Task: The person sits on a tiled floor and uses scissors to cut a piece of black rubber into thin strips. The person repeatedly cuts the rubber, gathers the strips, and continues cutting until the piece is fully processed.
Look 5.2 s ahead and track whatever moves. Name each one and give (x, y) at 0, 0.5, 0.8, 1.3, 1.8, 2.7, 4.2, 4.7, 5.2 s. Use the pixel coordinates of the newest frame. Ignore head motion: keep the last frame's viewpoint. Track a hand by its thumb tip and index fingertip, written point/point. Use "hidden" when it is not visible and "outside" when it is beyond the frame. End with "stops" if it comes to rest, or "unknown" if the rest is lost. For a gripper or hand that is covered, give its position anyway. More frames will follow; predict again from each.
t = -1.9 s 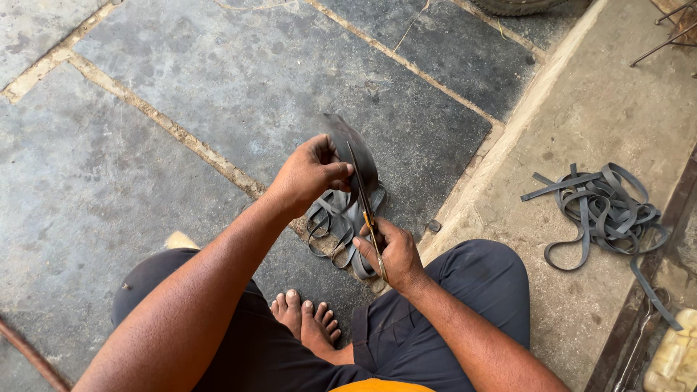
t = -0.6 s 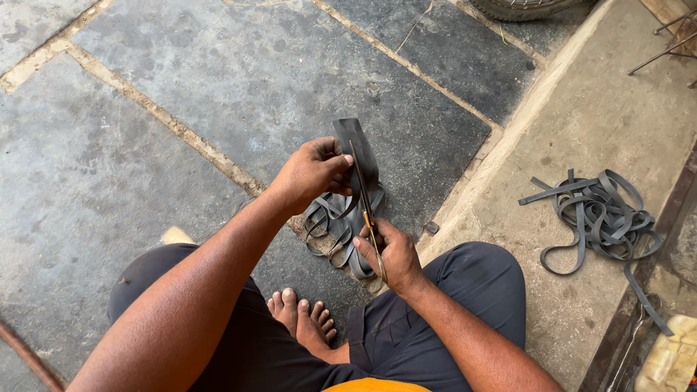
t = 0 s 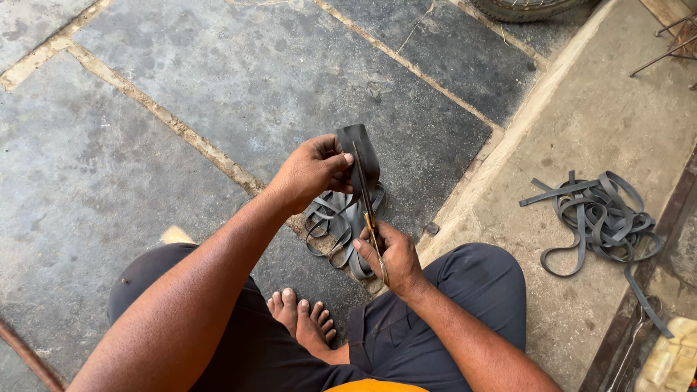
metal scissors with brass handles: (368, 212) (369, 213) (367, 214) (366, 215) (366, 214) (366, 214) (526, 292) stops
wide black rubber strip: (365, 172) (367, 171) (364, 171) (367, 175) (367, 177) (368, 186) (358, 225) stops
thin black rubber strip: (326, 222) (327, 221) (326, 221) (325, 223) (326, 225) (325, 222) (317, 227) (325, 181) (395, 156)
left hand: (349, 155)/(354, 153) (351, 154)/(353, 159) (344, 147)/(345, 156) (347, 152)/(347, 161) (350, 162)/(348, 167) (351, 171)/(351, 179) (282, 113)/(290, 113) (344, 213)/(327, 170) (327, 194)/(324, 195)
right hand: (354, 241)/(364, 237) (353, 245)/(363, 239) (355, 243)/(365, 242) (353, 245)/(364, 240) (352, 246)/(365, 241) (356, 241)/(366, 241) (326, 197)/(330, 196) (330, 103)/(316, 113) unknown

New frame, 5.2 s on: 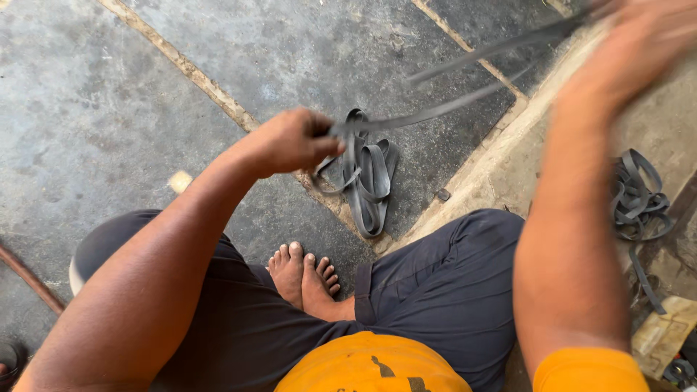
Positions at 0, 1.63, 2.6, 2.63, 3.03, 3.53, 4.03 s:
wide black rubber strip: (372, 183) (372, 183) (372, 183) (373, 180) (402, 147) (403, 135) (409, 137)
thin black rubber strip: (419, 114) (692, 159) hidden hidden hidden hidden hidden
left hand: (343, 152)/(339, 153) (331, 153)/(330, 133) (326, 152)/(326, 136) (325, 152)/(325, 137) (379, 165)/(382, 133) (375, 166)/(388, 162) (381, 160)/(390, 157)

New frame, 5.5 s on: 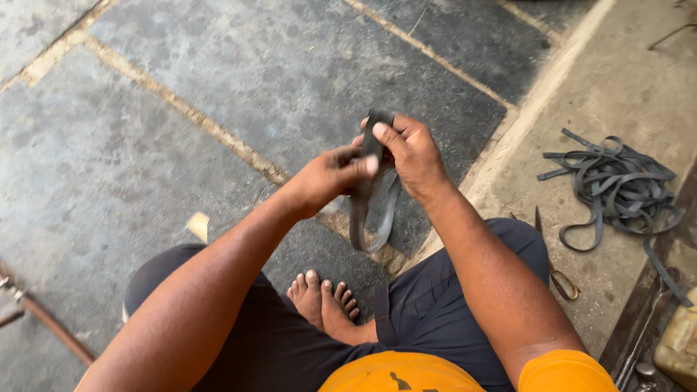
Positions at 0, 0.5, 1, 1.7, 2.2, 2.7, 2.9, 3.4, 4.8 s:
metal scissors with brass handles: (550, 265) (550, 265) (550, 265) (550, 265) (550, 265) (555, 259) (546, 253) (546, 250) (371, 199)
wide black rubber strip: (374, 180) (359, 172) (372, 145) (349, 186) (364, 183) (394, 170) (375, 169) (327, 177) (348, 168)
left hand: (366, 164)/(369, 159) (363, 167)/(370, 149) (360, 178)/(371, 158) (360, 167)/(368, 139) (358, 157)/(367, 157) (334, 124)/(333, 77) (328, 127)/(324, 83) (304, 103)/(301, 74) (349, 143)/(345, 112)
right hand: (380, 130)/(369, 131) (368, 147)/(363, 172) (423, 92)/(408, 101) (368, 140)/(365, 157) (392, 131)/(398, 133) (546, 281)/(558, 265) (541, 285)/(552, 264) (556, 274)/(554, 269) (358, 227)/(373, 220)

